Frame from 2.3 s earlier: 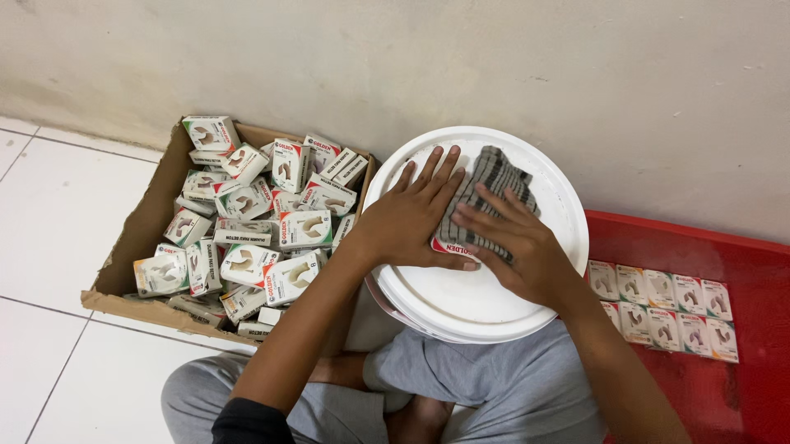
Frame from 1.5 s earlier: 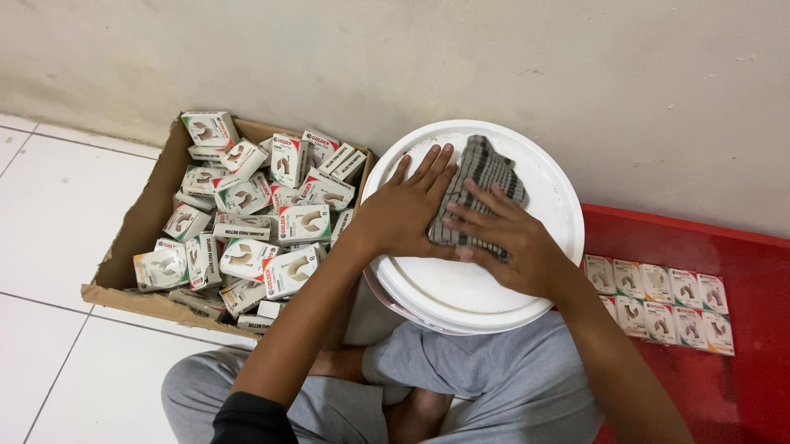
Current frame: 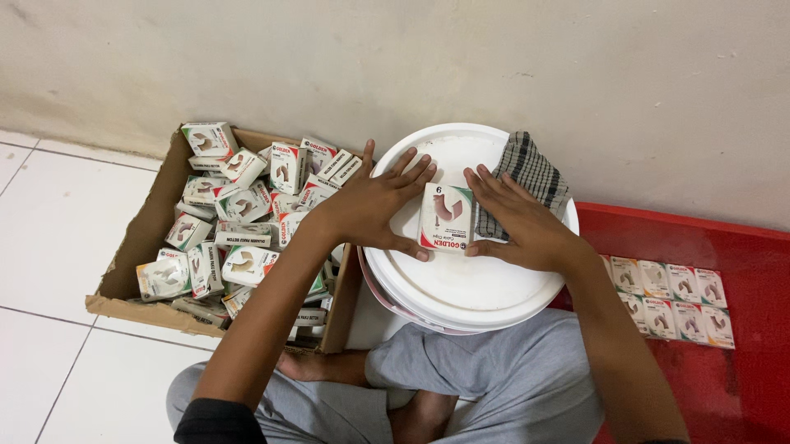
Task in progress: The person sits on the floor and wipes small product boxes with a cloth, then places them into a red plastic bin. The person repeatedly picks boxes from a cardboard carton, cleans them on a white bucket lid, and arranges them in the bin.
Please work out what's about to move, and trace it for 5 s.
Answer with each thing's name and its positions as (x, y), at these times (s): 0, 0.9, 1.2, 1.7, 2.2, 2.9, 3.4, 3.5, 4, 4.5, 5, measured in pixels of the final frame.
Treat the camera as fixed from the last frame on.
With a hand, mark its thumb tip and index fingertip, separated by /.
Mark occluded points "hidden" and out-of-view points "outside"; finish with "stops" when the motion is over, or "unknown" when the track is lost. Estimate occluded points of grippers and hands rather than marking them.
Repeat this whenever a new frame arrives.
gray checkered cloth: (525, 183) (527, 179) (523, 188) (478, 198) (472, 203) (489, 186) stops
left hand: (433, 265)/(436, 168) (422, 226)/(449, 202) (432, 280)/(450, 185) (458, 267)/(451, 170) (453, 267)/(449, 162) (465, 263)/(450, 164) (464, 262)/(442, 165) stops
right hand: (462, 251)/(465, 176) (482, 228)/(468, 213) (490, 245)/(483, 202) (457, 251)/(440, 222) (449, 296)/(438, 227) (447, 264)/(450, 194) (444, 271)/(450, 195) (445, 284)/(447, 203) stops

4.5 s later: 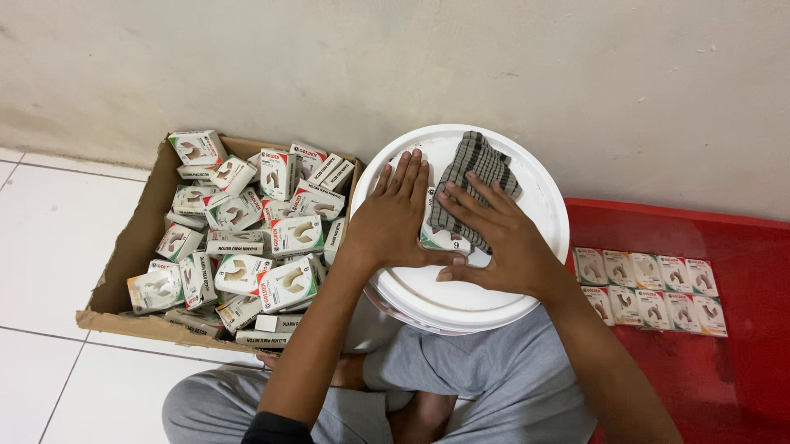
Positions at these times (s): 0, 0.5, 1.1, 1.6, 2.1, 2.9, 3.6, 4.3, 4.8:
gray checkered cloth: (474, 187) (473, 188) (471, 190) (472, 190) (475, 187) (463, 201) (475, 190) (478, 189) (483, 189)
left hand: (459, 268)/(428, 166) (456, 266)/(429, 169) (458, 267)/(428, 169) (461, 267)/(429, 170) (450, 263)/(430, 168) (441, 260)/(429, 166) (453, 264)/(428, 171) (460, 268)/(431, 171) (459, 271)/(431, 170)
right hand: (438, 279)/(439, 201) (439, 282)/(438, 202) (438, 290)/(435, 210) (438, 284)/(437, 207) (439, 268)/(437, 203) (440, 297)/(428, 228) (437, 274)/(434, 204) (437, 281)/(440, 203) (436, 282)/(443, 198)

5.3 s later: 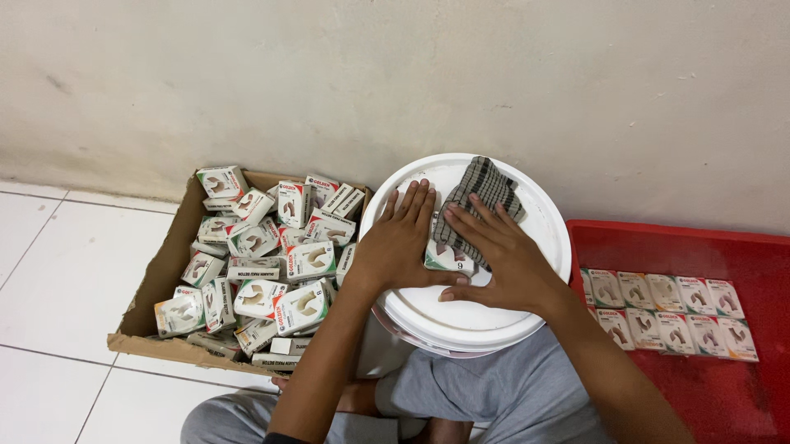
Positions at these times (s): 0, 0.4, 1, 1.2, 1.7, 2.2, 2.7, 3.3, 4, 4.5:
gray checkered cloth: (478, 207) (463, 222) (464, 220) (479, 209) (480, 210) (477, 211) (469, 220) (470, 216) (478, 210) (487, 203)
right hand: (438, 300)/(442, 219) (438, 319)/(431, 241) (439, 313)/(435, 239) (438, 303)/(440, 220) (440, 294)/(442, 220) (441, 291)/(440, 223) (440, 304)/(435, 242) (441, 291)/(440, 231) (446, 287)/(443, 225) (472, 250)/(455, 224)

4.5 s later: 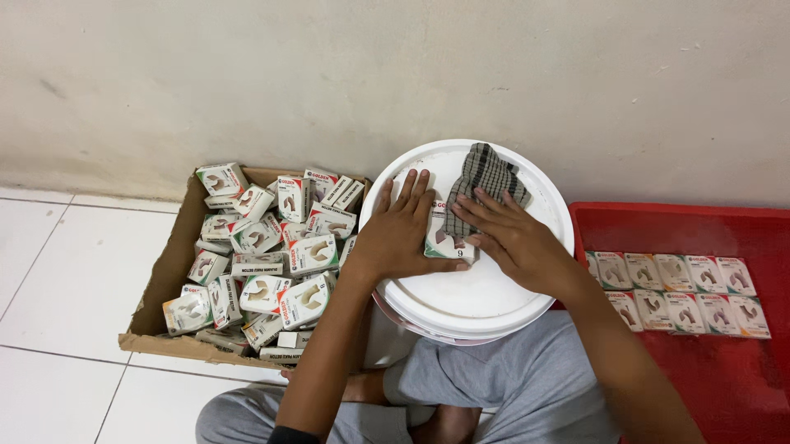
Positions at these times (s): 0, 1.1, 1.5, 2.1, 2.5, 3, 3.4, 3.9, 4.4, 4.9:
gray checkered cloth: (485, 190) (509, 200) stops
small Golden cable clips box: (451, 232) (435, 237) (494, 226) (738, 258) (761, 312) (699, 342) (668, 355) (654, 360) (647, 356) (645, 354)
left hand: (465, 274)/(433, 196) (450, 288)/(403, 202) (500, 267)/(449, 179) (715, 309)/(693, 201) (732, 343)/(736, 263) (661, 363)/(676, 304) (628, 374)/(643, 321) (641, 375)/(656, 339) (631, 378)/(661, 329) (622, 368)/(660, 322)
right hand: (470, 238)/(451, 212) (433, 273)/(452, 205) (491, 270)/(521, 181) (718, 301)/(780, 228) (726, 349)/(785, 295) (684, 374)/(718, 327) (667, 381)/(690, 334) (663, 387)/(672, 350) (644, 373)/(653, 338) (640, 373)/(652, 335)

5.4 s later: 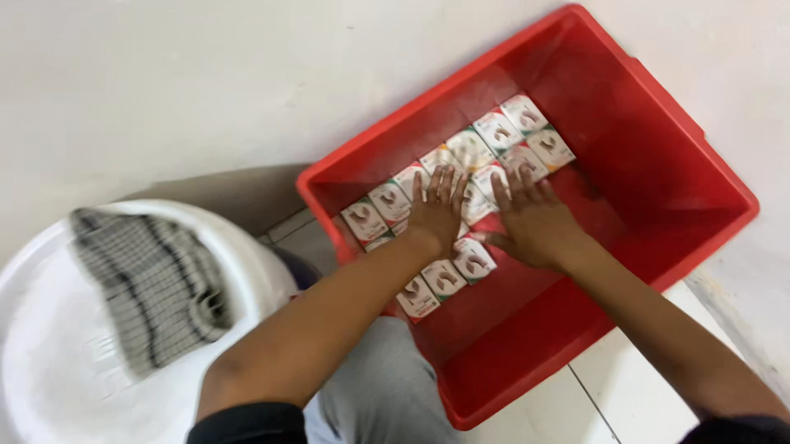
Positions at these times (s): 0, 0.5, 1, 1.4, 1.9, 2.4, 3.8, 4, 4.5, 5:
gray checkered cloth: (154, 286) (154, 286) (154, 286) (154, 286) (154, 286) (154, 286) (154, 286) (154, 286) (154, 286) (132, 269)
small Golden cable clips box: outside outside outside outside outside outside outside outside outside (70, 412)
left hand: (457, 259)/(464, 177) outside/(270, 364) outside outside outside outside outside outside outside outside
right hand: (475, 238)/(494, 178) (338, 389)/(330, 284) outside outside outside outside outside outside outside (132, 374)/(90, 352)

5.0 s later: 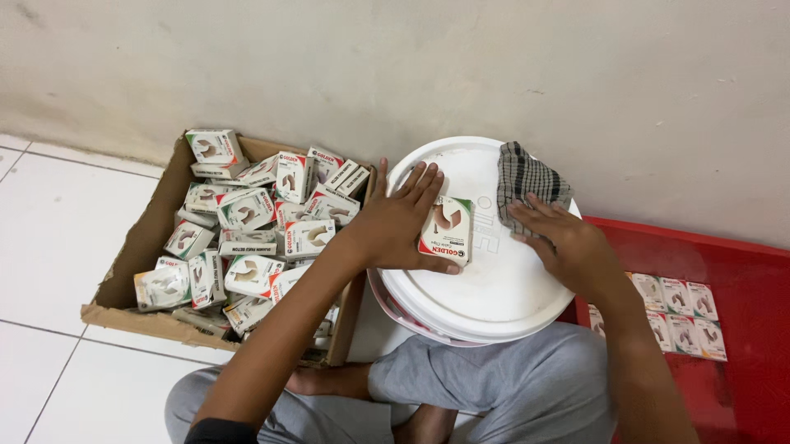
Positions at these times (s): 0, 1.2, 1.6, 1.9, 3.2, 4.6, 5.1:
gray checkered cloth: (531, 189) (484, 206) (487, 207) (489, 199) (486, 205) (521, 189) (533, 191)
small Golden cable clips box: (447, 229) (457, 228) (457, 228) (459, 228) stops
left hand: (458, 275)/(439, 178) (470, 268)/(456, 176) (469, 265)/(457, 172) (471, 266)/(456, 175) (470, 268)/(447, 167) (476, 269)/(449, 174) (470, 269)/(459, 179)
right hand: (519, 238)/(508, 210) (459, 289)/(452, 238) (461, 291)/(452, 237) (461, 266)/(454, 218) (456, 288)/(449, 231) (506, 238)/(497, 210) (460, 272)/(469, 183)

